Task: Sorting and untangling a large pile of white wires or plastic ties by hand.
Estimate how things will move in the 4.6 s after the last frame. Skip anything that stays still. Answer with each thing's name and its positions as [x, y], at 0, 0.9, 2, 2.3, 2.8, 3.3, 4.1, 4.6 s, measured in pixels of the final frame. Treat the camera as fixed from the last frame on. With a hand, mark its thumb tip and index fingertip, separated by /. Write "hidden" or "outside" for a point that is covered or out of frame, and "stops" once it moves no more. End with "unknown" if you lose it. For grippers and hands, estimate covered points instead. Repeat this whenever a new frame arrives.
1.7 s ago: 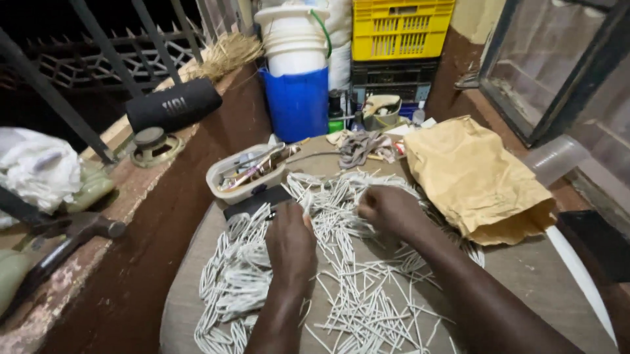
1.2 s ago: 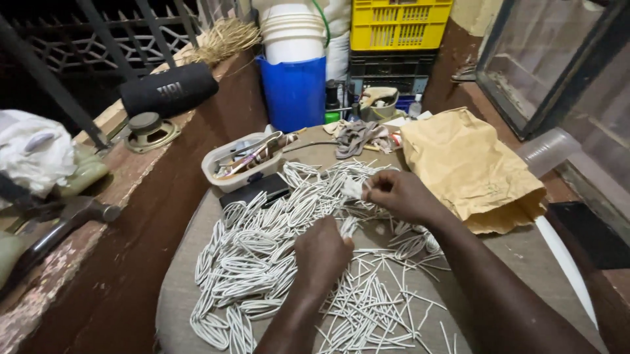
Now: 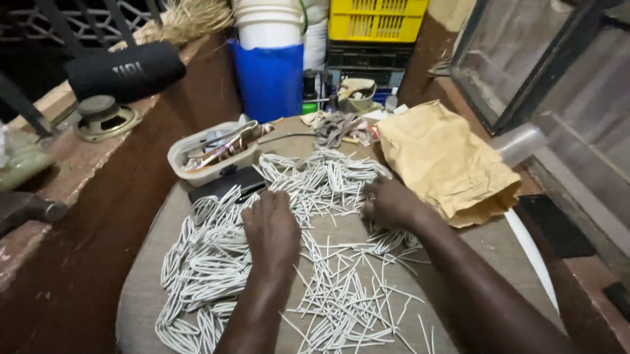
long white wire: hidden hidden [428, 233] [428, 233] [426, 230] [423, 235] [355, 250] [359, 237]
heap of short white wire pieces: [345, 295] [345, 295] [355, 298] [366, 280] [348, 260] [358, 250] [378, 276] [378, 276]
left hand: [284, 214]/[289, 205] [291, 216]/[289, 205] outside/[344, 334] [370, 334]/[376, 295] [400, 337]/[406, 302] [379, 286]/[396, 273] [348, 233]/[351, 232] [337, 223]/[337, 223]
right hand: [363, 206]/[365, 197] [361, 185]/[357, 174] outside/[454, 311] [389, 319]/[392, 281] [433, 235]/[451, 230] [417, 248]/[429, 240] [342, 231]/[342, 237] [387, 213]/[384, 222]

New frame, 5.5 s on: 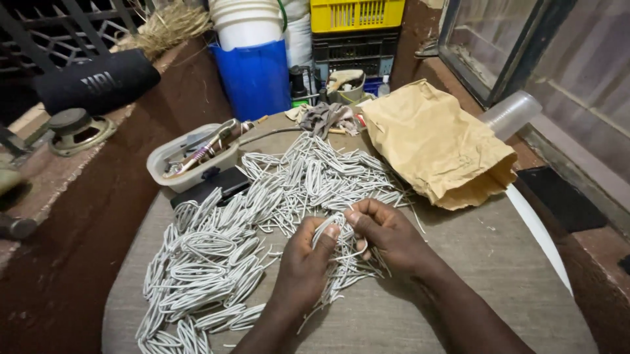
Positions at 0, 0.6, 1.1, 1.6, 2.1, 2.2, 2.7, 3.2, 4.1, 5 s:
long white wire: [337, 228] [346, 255] [333, 227] [353, 240] [306, 235] [311, 235] [340, 222] [335, 228] [363, 221] [323, 224]
left hand: [334, 225]/[340, 232] [351, 241]/[336, 266] [330, 224]/[326, 216] [358, 251]/[348, 251] [290, 210]/[305, 218] [293, 212]/[309, 217] [350, 267]/[340, 247] [337, 237]/[329, 235] [342, 259]/[334, 251] [303, 213]/[317, 220]
right hand: [347, 215]/[351, 222] [344, 220]/[342, 232] [360, 206]/[362, 217] [354, 213]/[350, 222] [353, 212]/[348, 219] [353, 209]/[353, 224] [354, 213]/[345, 216] [364, 206]/[343, 210] [369, 210]/[368, 199] [404, 180]/[380, 186]

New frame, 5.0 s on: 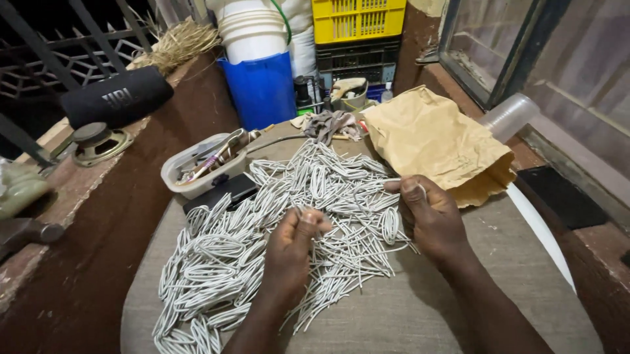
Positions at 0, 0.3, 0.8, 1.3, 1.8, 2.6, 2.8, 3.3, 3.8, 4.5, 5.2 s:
long white wire: [330, 224] [320, 226] [371, 230] [308, 238] [375, 231] [399, 257] [407, 255] [399, 254] [398, 262] [413, 254] [411, 266]
left hand: [310, 214]/[325, 221] [311, 214]/[310, 211] [363, 266]/[359, 269] [285, 216]/[303, 212] [351, 260]/[344, 247] [276, 205]/[301, 216] [307, 222]/[314, 218] [355, 249]/[360, 241] [387, 283]/[367, 290] [347, 241]/[345, 234] [354, 273]/[354, 271]
right hand: [407, 181]/[384, 187] [392, 187]/[370, 194] [380, 197]/[381, 214] [405, 180]/[393, 224] [403, 186]/[381, 197] [422, 175]/[401, 186] [428, 171]/[407, 177] [436, 178]/[409, 196] [427, 182]/[411, 206] [476, 160]/[451, 165] [451, 178]/[422, 176]

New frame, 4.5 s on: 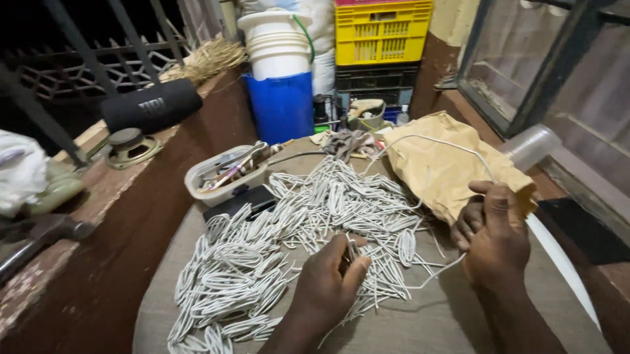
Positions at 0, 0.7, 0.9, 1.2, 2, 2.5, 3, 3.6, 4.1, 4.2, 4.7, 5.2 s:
long white wire: [433, 275] [431, 287] [428, 285] [421, 285] [410, 236] [436, 286] [425, 300] [394, 310] [422, 332] [424, 332] [381, 296] [375, 319]
left hand: [366, 258]/[364, 250] [371, 291]/[370, 289] [376, 271]/[377, 276] [341, 238]/[357, 249] [329, 295]/[350, 272] [355, 261]/[358, 263] [351, 256]/[324, 262] [332, 233]/[337, 228] [336, 241]/[347, 239] [339, 240]/[346, 249] [372, 285]/[376, 262] [282, 220]/[275, 198]
right hand: [499, 186]/[472, 190] [476, 202]/[445, 198] [476, 199]/[445, 200] [461, 195]/[435, 198] [430, 219]/[421, 214] [507, 188]/[486, 190] [474, 189]/[450, 202] [439, 199]/[419, 213] [401, 225]/[418, 244] [400, 232]/[415, 247] [367, 275]/[369, 263] [456, 195]/[443, 209]

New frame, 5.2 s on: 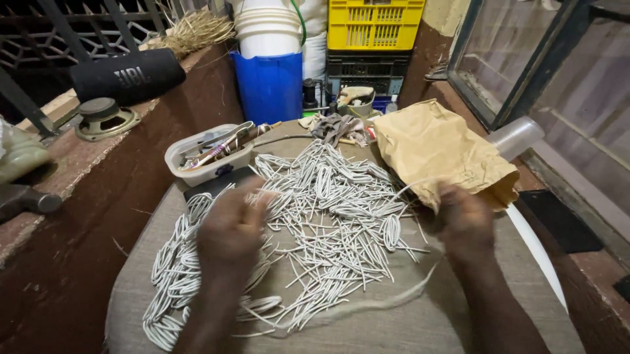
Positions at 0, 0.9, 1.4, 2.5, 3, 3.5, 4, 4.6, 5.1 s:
long white wire: [359, 305] [351, 233] [328, 221] [342, 287] [265, 180] [281, 189] [248, 181] [231, 227] [265, 256]
left hand: [267, 203]/[261, 180] [335, 228]/[354, 218] [313, 228]/[332, 243] [261, 200]/[245, 168] [279, 204]/[262, 184] [270, 203]/[295, 227] [243, 193]/[263, 237] [225, 201]/[204, 182] [394, 290]/[391, 275]
right hand: [445, 184]/[430, 198] [412, 193]/[407, 236] [389, 219]/[389, 262] [428, 190]/[445, 232] [471, 178]/[476, 231] [392, 211]/[363, 209] [407, 206]/[408, 239] [434, 198]/[413, 191] [440, 187]/[422, 189]

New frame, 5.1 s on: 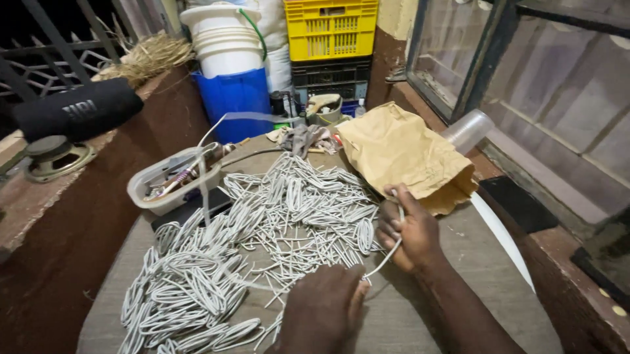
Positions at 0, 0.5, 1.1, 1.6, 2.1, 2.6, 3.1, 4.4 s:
long white wire: [236, 275] [237, 280] [236, 280] [234, 265] [240, 284] [210, 231] [313, 251] [310, 243]
left hand: [366, 291]/[363, 277] [360, 302]/[356, 297] [346, 291]/[339, 291] [344, 285]/[331, 275] [350, 299]/[331, 294] [330, 257]/[323, 254] [319, 252]/[315, 248] [314, 252]/[309, 237]
right hand: [399, 186]/[384, 189] [423, 182]/[407, 219] [389, 190]/[375, 211] [395, 187]/[378, 202] [372, 199]/[361, 214] [395, 187]/[367, 202] [347, 242]/[346, 219] [351, 230]/[359, 215]

